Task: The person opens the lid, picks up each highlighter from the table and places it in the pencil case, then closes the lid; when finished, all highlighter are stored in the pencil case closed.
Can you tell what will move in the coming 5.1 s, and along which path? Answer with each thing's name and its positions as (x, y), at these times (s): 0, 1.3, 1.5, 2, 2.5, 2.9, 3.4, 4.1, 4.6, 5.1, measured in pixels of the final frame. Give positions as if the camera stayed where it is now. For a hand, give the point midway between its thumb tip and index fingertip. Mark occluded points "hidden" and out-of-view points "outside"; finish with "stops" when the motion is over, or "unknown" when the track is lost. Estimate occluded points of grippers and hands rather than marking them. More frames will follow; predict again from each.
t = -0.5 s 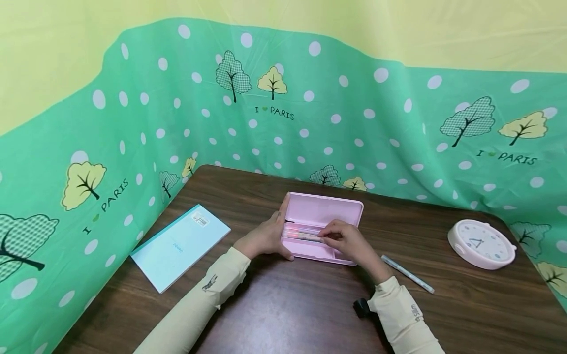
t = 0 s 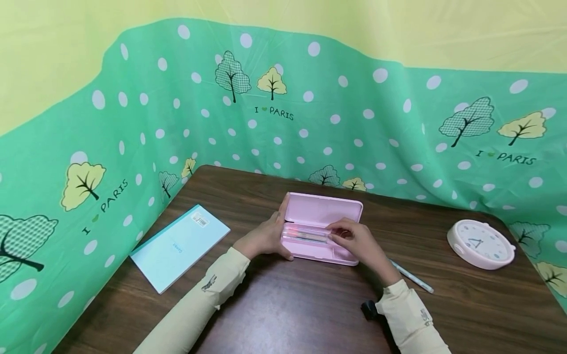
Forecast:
light blue highlighter: (408, 274) (407, 273) (406, 273) (405, 272) (404, 273) (391, 257) (348, 238) (311, 231) (306, 229) (307, 230)
right hand: (337, 234) (432, 277) (434, 280) (433, 286) (434, 282) (418, 265) (369, 243) (333, 234) stops

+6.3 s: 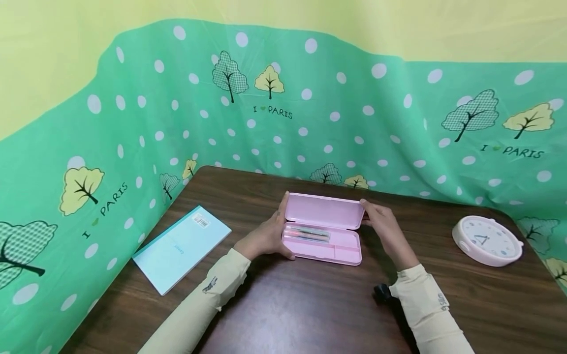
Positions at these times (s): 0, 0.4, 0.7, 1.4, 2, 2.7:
left hand: (301, 226) (301, 228) (300, 235) (304, 239) stops
right hand: (368, 205) (371, 212) (371, 222) (367, 239) (364, 245) (362, 245)

